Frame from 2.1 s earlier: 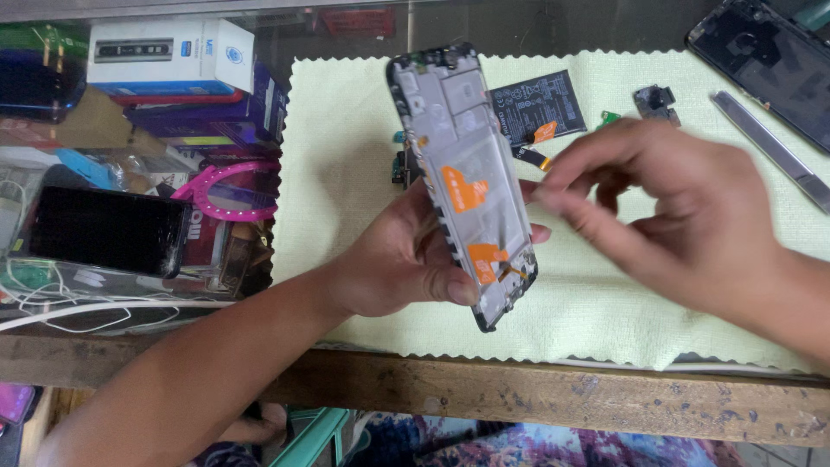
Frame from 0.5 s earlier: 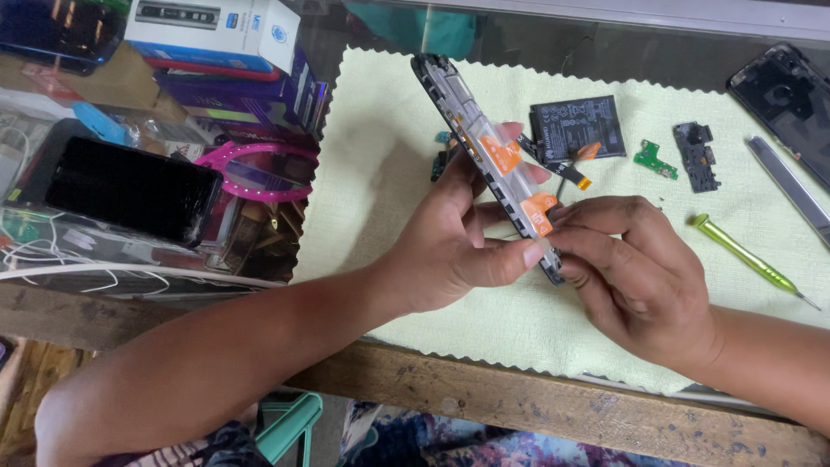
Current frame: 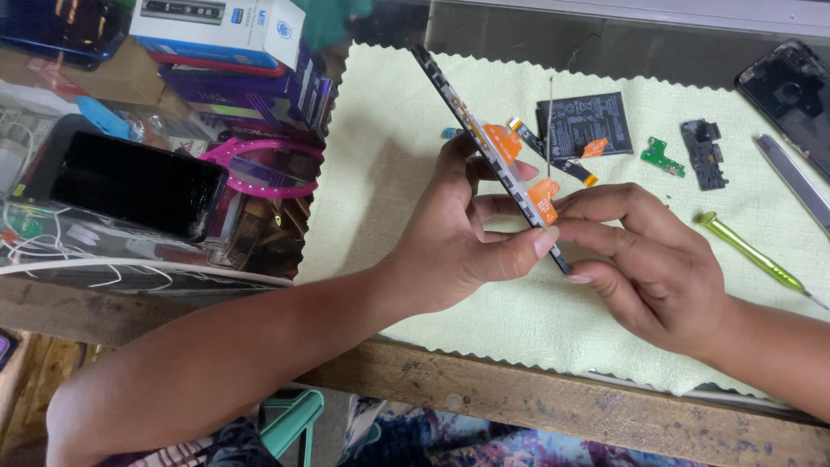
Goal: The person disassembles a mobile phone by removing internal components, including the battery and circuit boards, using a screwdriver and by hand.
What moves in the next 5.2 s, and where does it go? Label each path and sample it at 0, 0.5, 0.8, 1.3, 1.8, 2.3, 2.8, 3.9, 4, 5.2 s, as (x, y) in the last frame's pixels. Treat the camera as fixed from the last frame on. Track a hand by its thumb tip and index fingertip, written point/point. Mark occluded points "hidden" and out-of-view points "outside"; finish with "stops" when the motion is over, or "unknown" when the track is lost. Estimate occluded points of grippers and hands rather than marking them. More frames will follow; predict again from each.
phone screen and frame assembly: (493, 160) (489, 160) (493, 160) (490, 153) (483, 153) (482, 153) (496, 150) (547, 224) (553, 227) (541, 242)
left hand: (542, 243)/(506, 137) (538, 242)/(497, 142) (539, 241)/(496, 141) (541, 220)/(518, 146) (532, 216)/(510, 157) (532, 216)/(509, 156) (535, 210)/(519, 142) (642, 291)/(683, 296) (647, 267)/(688, 281) (565, 244)/(665, 241)
right hand: (566, 274)/(556, 227) (562, 269)/(548, 231) (562, 272)/(550, 233) (573, 261)/(553, 221) (564, 262)/(551, 218) (555, 252)/(555, 216) (555, 255)/(563, 211) (645, 331)/(605, 258) (651, 337)/(605, 259) (687, 301)/(623, 275)

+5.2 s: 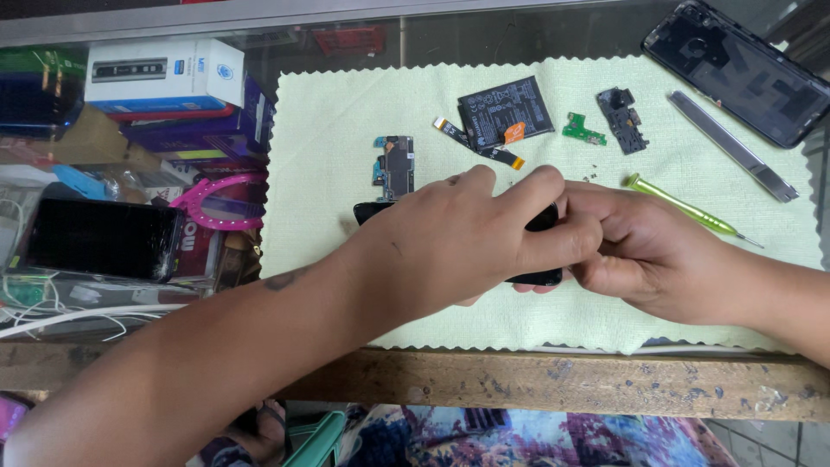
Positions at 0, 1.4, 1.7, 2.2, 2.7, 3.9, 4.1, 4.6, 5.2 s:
phone screen and frame assembly: (460, 241) (459, 228) (457, 231) (454, 232) (447, 228) (443, 215) (444, 219) stops
silver utility knife: (733, 145) (727, 140) (735, 127) (682, 211) (693, 249) (672, 263) (674, 268) (677, 280) (686, 244)
left hand: (485, 239)/(567, 224) (477, 243)/(576, 192) (478, 240)/(575, 190) (478, 228)/(571, 187) (479, 218)/(560, 182) (514, 203)/(550, 185) (510, 207)/(550, 190) (515, 216)/(564, 204) (510, 190)/(555, 184)
right hand: (589, 279)/(550, 260) (734, 155)/(748, 125) (753, 142)/(766, 128) (705, 229)/(668, 201) (695, 274)/(714, 245) (645, 266)/(607, 222) (637, 268)/(600, 222) (642, 288)/(597, 236) (635, 246)/(584, 205)

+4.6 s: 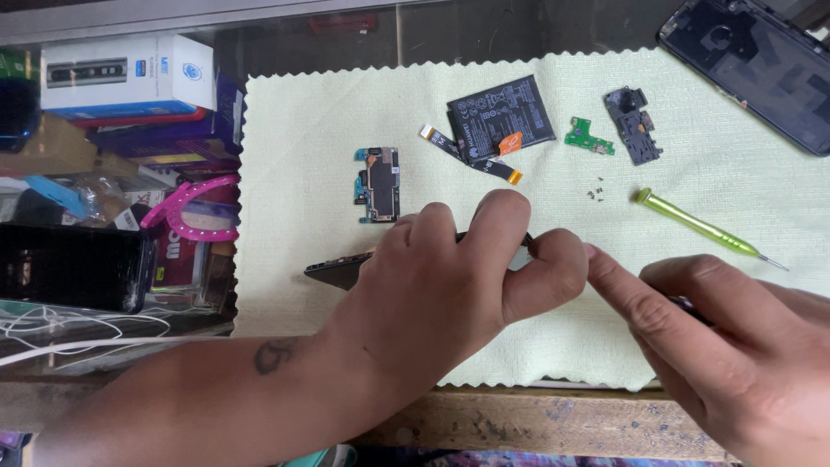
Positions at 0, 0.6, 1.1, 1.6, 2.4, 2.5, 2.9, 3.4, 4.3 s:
phone screen and frame assembly: (421, 266) (422, 260) (432, 257) (437, 249) (426, 241) (425, 232) (427, 230) (430, 233) (419, 223)
silver utility knife: (687, 309) (699, 270) (709, 237) (678, 232) (703, 221) (698, 221) (680, 227) (661, 235) (665, 205)
left hand: (503, 248)/(558, 240) (497, 219)/(548, 218) (516, 280)/(597, 189) (492, 289)/(538, 188) (471, 196)/(546, 151) (478, 193)/(539, 149) (481, 201)/(532, 161) (480, 202)/(524, 167) (482, 193)/(518, 150)
right hand: (648, 317)/(598, 263) (640, 277)/(583, 231) (602, 253)/(584, 220) (578, 253)/(561, 229) (608, 238)/(571, 215) (612, 235)/(567, 211) (587, 245)/(565, 226) (581, 245)/(556, 229) (596, 225)/(562, 210)

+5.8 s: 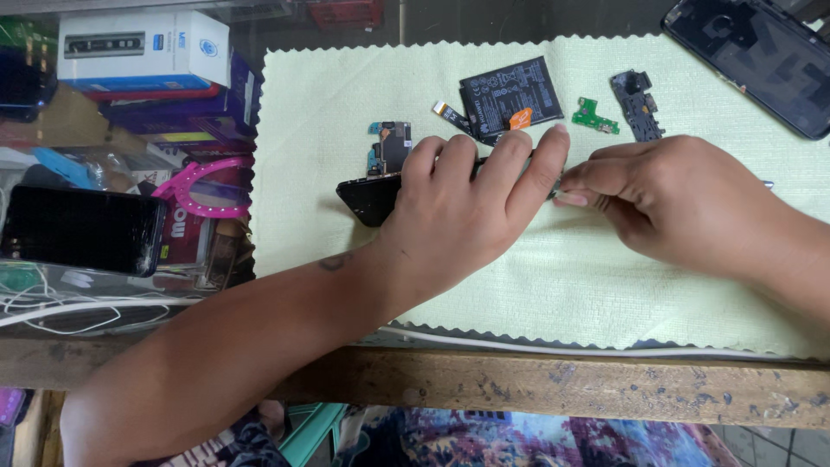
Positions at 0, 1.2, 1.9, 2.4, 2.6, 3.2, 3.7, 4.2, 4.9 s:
silver utility knife: (672, 189) hidden (673, 183) (683, 186) (688, 187) (702, 191) (700, 197) (700, 192) (701, 184)
left hand: (510, 164)/(545, 130) (523, 170)/(557, 131) (527, 170)/(560, 131) (529, 171)/(564, 132) (507, 158)/(553, 124) (514, 163)/(541, 138) (514, 150)/(532, 140) (513, 155)/(531, 153) (522, 177)/(539, 164)
right hand: (594, 207)/(573, 194) (576, 203)/(552, 199) (603, 209)/(572, 198) (583, 203)/(560, 212) (586, 210)/(570, 205) (605, 204)/(583, 175) (609, 202)/(583, 177) (633, 192)/(623, 172) (641, 177)/(606, 162)

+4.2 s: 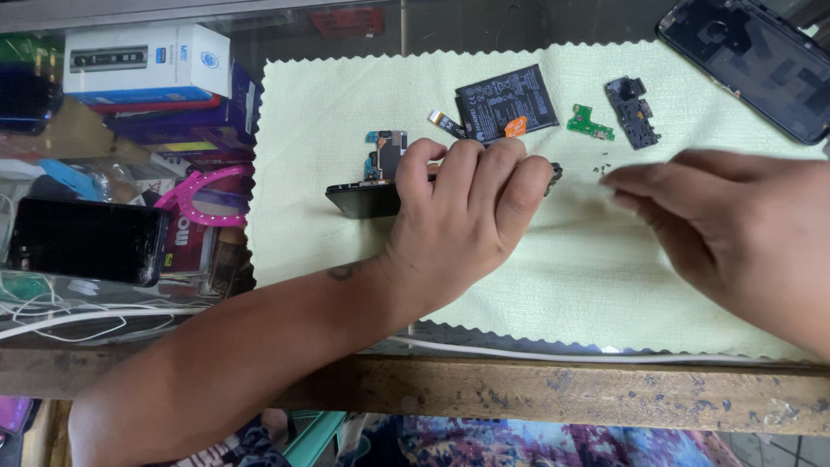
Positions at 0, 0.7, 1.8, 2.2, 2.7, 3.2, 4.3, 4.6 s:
phone screen and frame assembly: (444, 189) (449, 193) (453, 197) (451, 198) (451, 195) (455, 201) (468, 205) (470, 206)
silver utility knife: (688, 199) (686, 191) (673, 194) (670, 195) (688, 199) (696, 221) stops
left hand: (503, 165)/(518, 163) (512, 186)/(526, 174) (516, 184)/(529, 173) (528, 188)/(531, 172) (519, 185)/(531, 173) (532, 206)/(525, 207) (527, 202)/(521, 205) (533, 201)/(528, 200)
right hand: (621, 199)/(611, 180) (628, 184)/(593, 171) (589, 196)/(572, 196) (588, 201)/(570, 209) (615, 192)/(618, 188) (660, 237)/(601, 186) (612, 228)/(590, 198) (618, 227)/(604, 206)

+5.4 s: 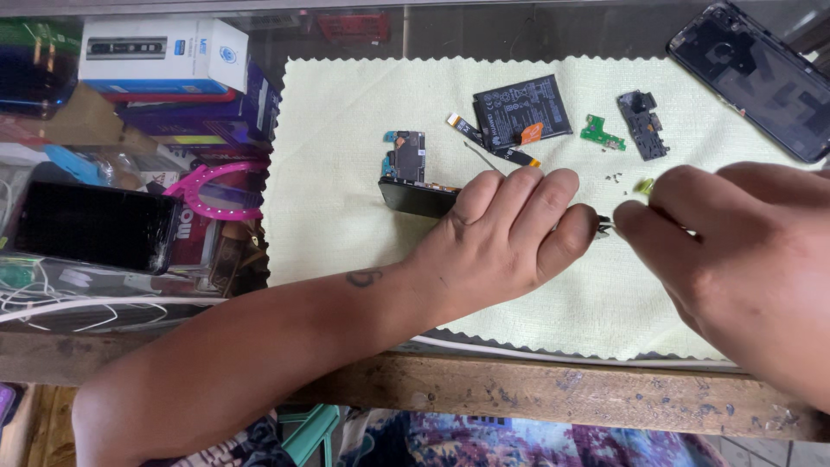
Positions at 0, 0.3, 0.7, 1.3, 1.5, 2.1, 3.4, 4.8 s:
phone screen and frame assembly: (493, 210) (493, 210) (494, 219) (476, 154) (487, 168) (502, 195) (505, 193) (499, 209)
silver utility knife: hidden hidden hidden hidden (688, 226) (679, 238) (693, 245) hidden
left hand: (555, 217)/(554, 207) (555, 217)/(557, 211) (485, 248)/(469, 105) (483, 129)/(454, 101) (510, 137)/(477, 90) (532, 169)/(563, 96) (497, 182)/(562, 153) (505, 229)/(560, 209)
right hand: (663, 248)/(627, 212) (640, 233)/(613, 201) (614, 231)/(628, 220) (616, 220)/(625, 211) (593, 236)/(584, 216) (581, 258)/(583, 242) (596, 263)/(587, 242) (658, 272)/(591, 223)

